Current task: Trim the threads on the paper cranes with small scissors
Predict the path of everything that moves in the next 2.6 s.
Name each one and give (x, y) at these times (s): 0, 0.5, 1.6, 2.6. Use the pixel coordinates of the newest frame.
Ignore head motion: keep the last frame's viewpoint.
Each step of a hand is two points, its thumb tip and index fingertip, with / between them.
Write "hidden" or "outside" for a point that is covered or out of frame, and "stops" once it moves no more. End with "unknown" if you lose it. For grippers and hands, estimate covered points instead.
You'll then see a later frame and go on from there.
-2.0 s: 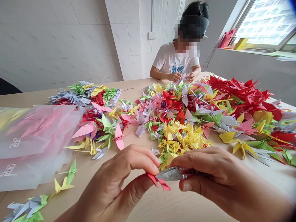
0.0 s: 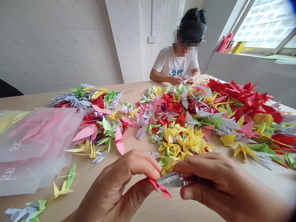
red paper crane: (158, 186) (158, 184) (153, 173) (154, 173)
left hand: (151, 183)/(160, 181) (151, 181)/(160, 178) (148, 181)/(151, 173) (147, 181)/(152, 173)
right hand: (178, 193)/(171, 186) (177, 189)/(172, 186) (182, 192)/(174, 179) (179, 187)/(173, 183)

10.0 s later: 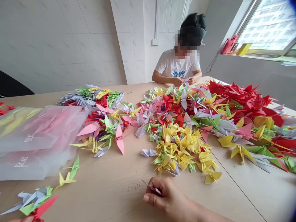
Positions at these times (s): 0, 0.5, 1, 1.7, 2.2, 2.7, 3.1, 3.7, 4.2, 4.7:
small thread scissors: (153, 189) (152, 193) (151, 203) (150, 203) stops
red paper crane: (90, 206) (35, 218) (35, 218) (35, 218) hidden hidden hidden hidden hidden hidden
green paper crane: hidden hidden hidden hidden hidden hidden hidden (153, 137) (149, 136) (145, 137)
yellow paper crane: hidden hidden hidden hidden (166, 134) (152, 143) (150, 150) (147, 150) stops
pale lavender paper crane: (149, 153) (149, 153) (149, 155) (153, 159) stops
right hand: (144, 200)/(153, 203) (143, 205)/(155, 205) (143, 215)/(156, 213) (145, 215)/(156, 212) (141, 217)/(154, 212) (144, 218)/(152, 213) (143, 217)/(153, 212) (140, 220)/(151, 210) (140, 221)/(150, 212) (144, 216)/(151, 213)

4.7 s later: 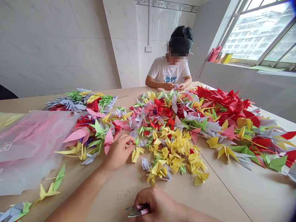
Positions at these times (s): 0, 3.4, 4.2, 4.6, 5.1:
small thread scissors: (138, 211) (146, 176) (145, 154) (143, 160) (143, 154)
green paper crane: (136, 141) (132, 190) (120, 177) (124, 179) (122, 175)
right hand: outside/(140, 220) (136, 187)/(141, 195) (128, 171)/(136, 183) (125, 178)/(129, 181) (125, 173)/(132, 181)

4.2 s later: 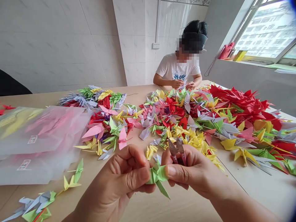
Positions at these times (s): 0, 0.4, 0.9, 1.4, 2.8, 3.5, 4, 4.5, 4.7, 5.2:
small thread scissors: (178, 153) (177, 159) (174, 153) (174, 154) (185, 144) (188, 154) (183, 157) (181, 160) (183, 157) (179, 157)
green paper crane: (158, 176) (161, 178) (157, 173) (157, 173) (159, 157) (154, 159) (153, 164) (158, 166) (157, 165) (156, 168)
left hand: (151, 168)/(143, 165) (156, 174)/(149, 173) (157, 171)/(144, 169) (154, 171)/(144, 170) (153, 170)/(154, 155) (152, 168)/(152, 154) (148, 175)/(153, 161) (148, 179)/(159, 176) (147, 177)/(156, 176) (149, 174)/(157, 167)
right hand: (165, 170)/(171, 182) (163, 177)/(164, 180) (160, 171)/(164, 180) (161, 173)/(163, 178) (165, 158)/(172, 159) (158, 161)/(168, 165) (156, 165)/(159, 166) (157, 166)/(161, 166) stops

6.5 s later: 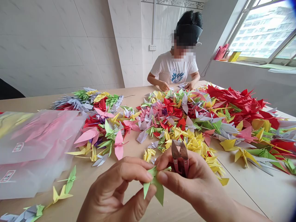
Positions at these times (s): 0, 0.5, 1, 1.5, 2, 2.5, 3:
small thread scissors: (180, 159) (181, 159) (180, 159) (186, 159) (180, 168) (177, 175) (180, 172)
green paper crane: (155, 181) (153, 181) (153, 182) (143, 171) (150, 175) (153, 184) (152, 174)
left hand: (151, 186)/(151, 184) (149, 189)/(151, 185) (153, 190)/(147, 190) (142, 179)/(137, 178) (146, 183)/(146, 181) (154, 188)/(152, 190) (149, 185)/(161, 186)
right hand: (157, 176)/(161, 178) (157, 180)/(162, 181) (157, 181)/(162, 181) (171, 172)/(166, 146) (161, 181)/(158, 158) (160, 181)/(167, 184) (156, 177)/(166, 179)

